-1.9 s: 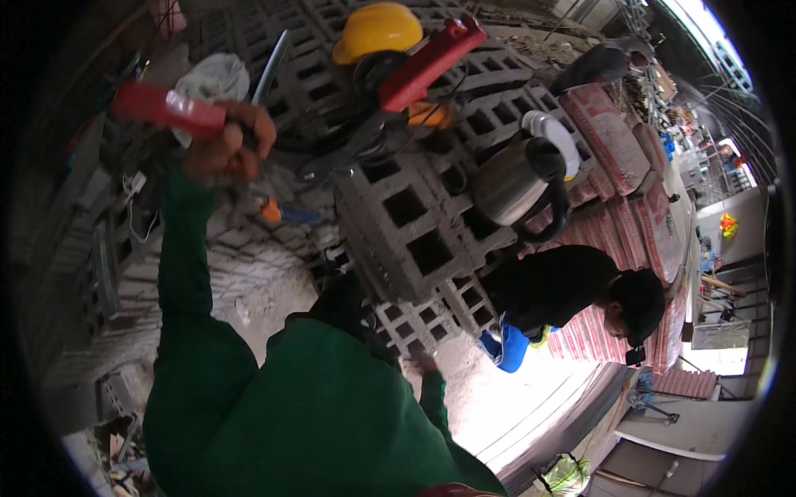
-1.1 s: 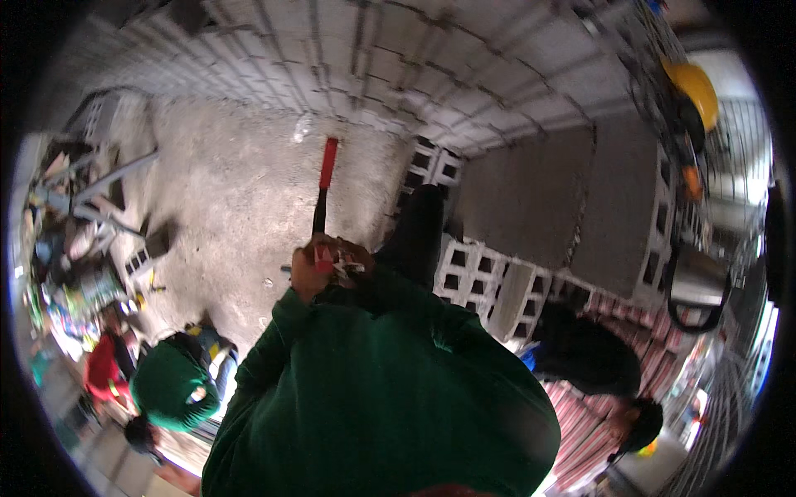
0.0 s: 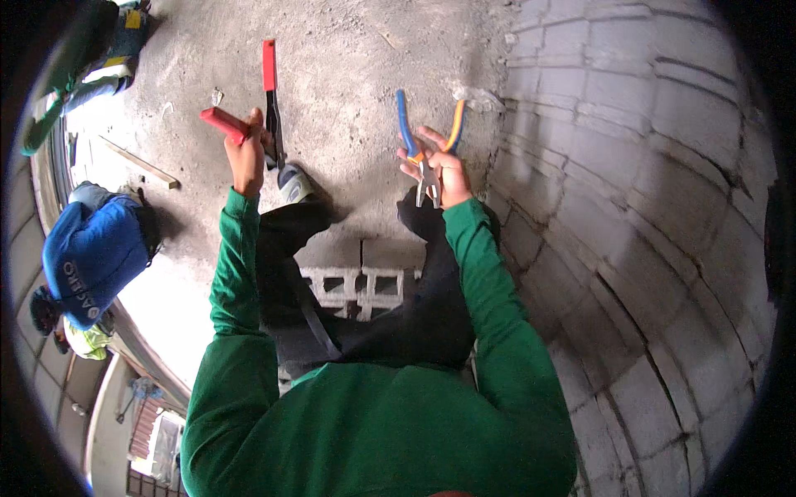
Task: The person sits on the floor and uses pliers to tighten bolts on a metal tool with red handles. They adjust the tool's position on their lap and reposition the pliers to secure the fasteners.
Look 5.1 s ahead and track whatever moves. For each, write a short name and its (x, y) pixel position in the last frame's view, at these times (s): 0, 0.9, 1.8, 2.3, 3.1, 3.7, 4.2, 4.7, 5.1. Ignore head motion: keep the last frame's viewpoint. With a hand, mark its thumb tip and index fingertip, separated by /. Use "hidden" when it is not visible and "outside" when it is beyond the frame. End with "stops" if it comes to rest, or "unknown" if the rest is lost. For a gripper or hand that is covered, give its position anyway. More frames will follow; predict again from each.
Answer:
hand riveter with red handles: (270, 134) (344, 258) (407, 255) (404, 259) (399, 263) (389, 266) (391, 265) (383, 275) (383, 272)
pliers with blue and orange handles: (427, 162) (418, 223) (466, 265) (476, 267) (476, 293) (481, 291) (485, 294) (478, 299) (483, 301)
left hand: (257, 111)/(262, 134) (247, 224)/(265, 246) (378, 200)/(394, 200) (365, 202)/(384, 200) (357, 209)/(375, 207) (348, 209)/(360, 218) (345, 211)/(360, 211) (338, 232)/(359, 214) (340, 227)/(364, 223)
right hand: (430, 160)/(418, 127) (428, 219)/(425, 185) (447, 297)/(479, 278) (447, 288)/(467, 265) (439, 335)/(433, 306) (438, 330)/(429, 302) (439, 338)/(434, 306) (439, 328)/(437, 288) (439, 330)/(439, 287)

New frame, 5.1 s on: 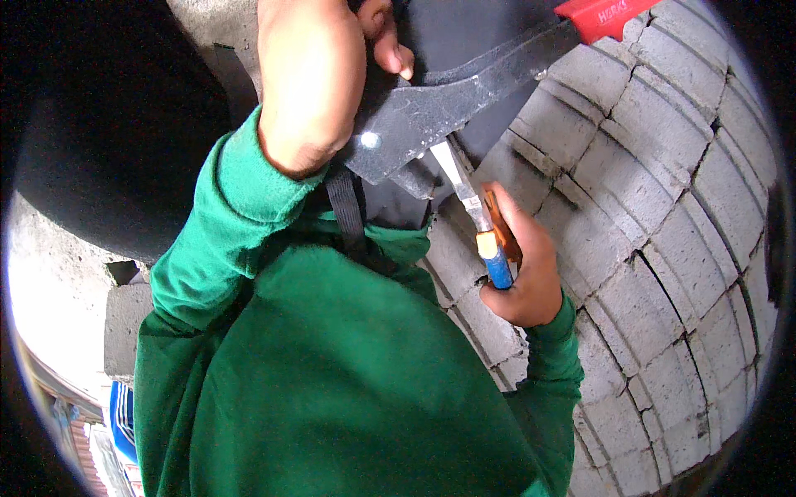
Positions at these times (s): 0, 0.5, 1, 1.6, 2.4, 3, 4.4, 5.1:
hand riveter with red handles: (413, 114) (400, 110) (400, 110) (401, 110) (405, 112) (407, 116) (402, 99) (404, 96)
pliers with blue and orange handles: (483, 221) (483, 209) (483, 209) (487, 209) (479, 225) (474, 220) (462, 199) (472, 192)
right hand: (495, 279)/(488, 184) (504, 263)/(498, 171) (499, 257)/(502, 174) (509, 252)/(507, 168) (502, 275)/(496, 177) (469, 241)/(466, 194) (471, 235)/(477, 205) (472, 234)/(474, 189)

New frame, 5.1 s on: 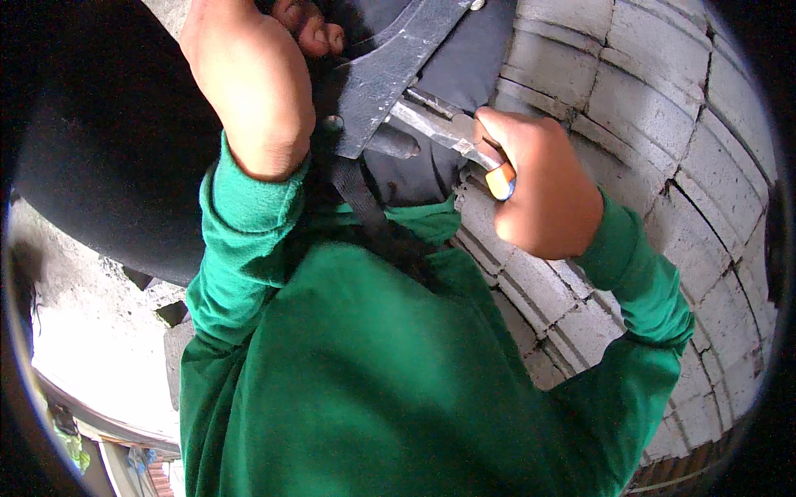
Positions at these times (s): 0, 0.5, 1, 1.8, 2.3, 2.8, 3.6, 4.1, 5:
hand riveter with red handles: (373, 78) (351, 73) (389, 71) (361, 73) (379, 77) (383, 77) (384, 77) (384, 75) (378, 77)
pliers with blue and orange handles: (483, 152) (474, 148) (495, 157) (443, 192) (435, 188) (435, 186) (433, 185) stops
left hand: outside outside outside outside/(275, 24) outside outside outside outside outside
right hand: (494, 193)/(484, 148) (509, 181)/(503, 150) (517, 192)/(502, 150) (445, 242)/(406, 174) (443, 231)/(398, 188) (440, 228)/(391, 181) (441, 226)/(389, 184) (440, 222)/(388, 189) (433, 221)/(381, 172)

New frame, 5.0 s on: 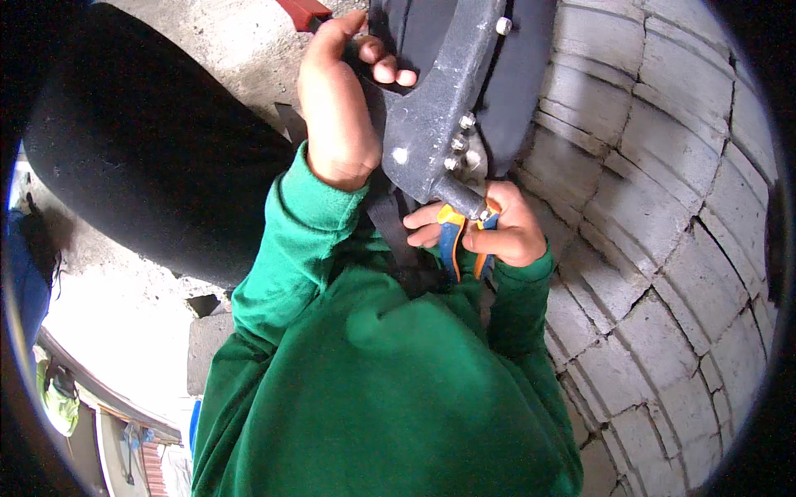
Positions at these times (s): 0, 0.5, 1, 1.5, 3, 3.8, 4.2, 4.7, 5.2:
hand riveter with red handles: (429, 109) (428, 144) (503, 165) (481, 146) (474, 229) (464, 233) (493, 249) (465, 262) (444, 243)
left hand: (350, 13)/(366, 26) (244, 35)/outside (224, 259)/(346, 85) (355, 330)/(383, 171) (351, 465)/(381, 350) (332, 476)/(349, 346) (386, 472)/(385, 361) (352, 442)/(416, 264) (341, 276)/(386, 204)
right hand: (469, 246)/(426, 196) (473, 247)/(425, 212) (466, 252)/(431, 223) (467, 252)/(442, 228) (450, 242)/(432, 226) (451, 230)/(432, 219) (480, 235)/(440, 206) (486, 236)/(435, 195) (489, 235)/(436, 197)

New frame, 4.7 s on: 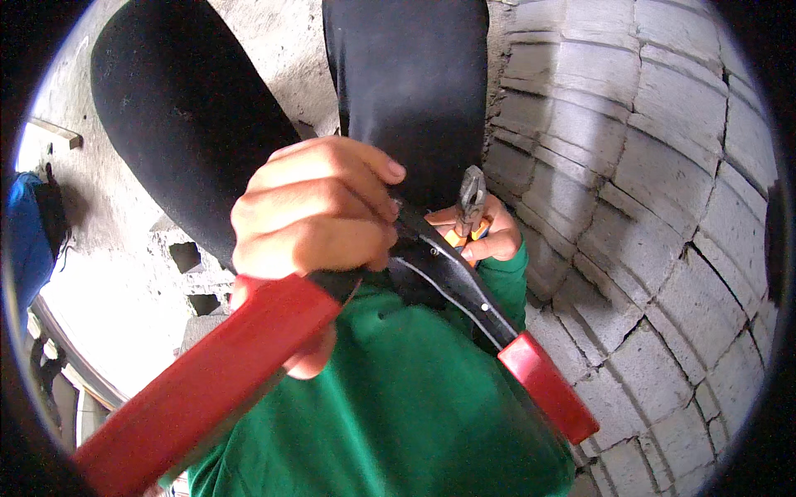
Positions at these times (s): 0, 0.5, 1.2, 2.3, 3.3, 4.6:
hand riveter with red handles: (417, 248) (406, 236) (386, 238) (404, 209) (395, 146) (374, 113)
pliers with blue and orange handles: (465, 226) (471, 227) (473, 224) (479, 223) (491, 217) (427, 215)
left hand: (305, 400)/(378, 249) (318, 255)/(360, 202) (250, 248)/(351, 194) (355, 52)/(391, 96) outside (369, 162)/(386, 46)
right hand: (472, 258)/(427, 218) (475, 258)/(428, 221) (476, 256)/(430, 219) (483, 261)/(451, 195) (484, 308)/(470, 233) (456, 310)/(412, 229)

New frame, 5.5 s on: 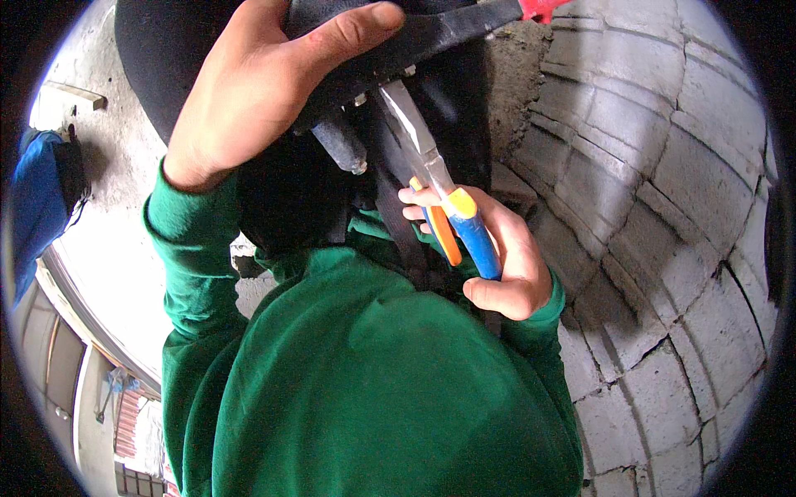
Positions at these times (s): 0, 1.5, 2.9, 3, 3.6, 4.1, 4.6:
hand riveter with red handles: (367, 56) (364, 73) (363, 75) (359, 78) (370, 74) (378, 70) (379, 68)
pliers with blue and orange handles: (438, 180) (451, 197) (442, 194) (440, 194) (451, 194) (452, 193) (447, 189)
left hand: (338, 13)/(336, 21) (453, 14)/(411, 16) outside/(340, 2) (421, 17)/(357, 12) (447, 25)/(379, 1) (441, 22)/outside (429, 9)/outside
right hand: (478, 289)/(425, 195) (457, 279)/(429, 169) (457, 268)/(423, 163) (456, 266)/(423, 163) (465, 266)/(444, 159) (469, 271)/(431, 160) (452, 251)/(452, 147)

